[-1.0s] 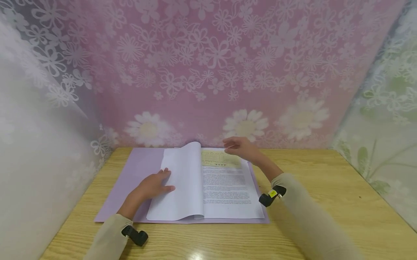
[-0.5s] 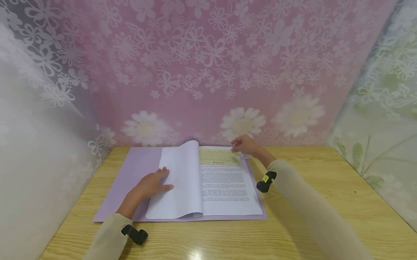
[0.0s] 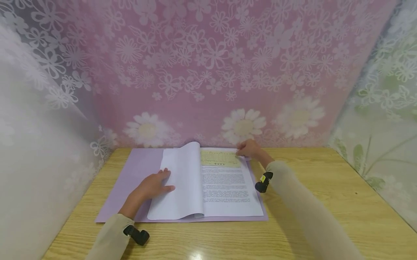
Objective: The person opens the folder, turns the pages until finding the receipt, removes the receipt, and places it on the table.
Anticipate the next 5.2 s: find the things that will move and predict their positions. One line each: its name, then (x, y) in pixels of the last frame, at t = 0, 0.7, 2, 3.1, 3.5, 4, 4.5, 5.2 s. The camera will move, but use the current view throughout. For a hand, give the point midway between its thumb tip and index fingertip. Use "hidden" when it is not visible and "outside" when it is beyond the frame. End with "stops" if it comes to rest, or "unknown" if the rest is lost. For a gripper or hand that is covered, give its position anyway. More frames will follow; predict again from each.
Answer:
pale yellow paper receipt: (220, 159) (220, 158) (219, 156) (222, 147) (232, 145) (251, 143) (266, 143) (278, 150)
right hand: (241, 151) (239, 156) (237, 150) (242, 135) (252, 131) (271, 129) (288, 132) (299, 139)

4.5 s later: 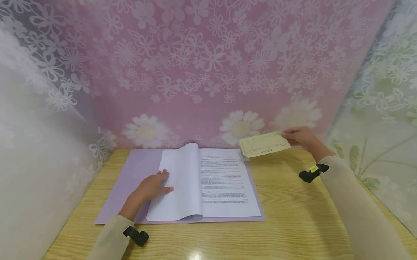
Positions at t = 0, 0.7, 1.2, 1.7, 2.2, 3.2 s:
pale yellow paper receipt: (264, 144) (275, 151) (278, 160) (279, 163) (279, 166) (279, 168)
right hand: (285, 133) (296, 141) (298, 148) (298, 152) (298, 158) (298, 159)

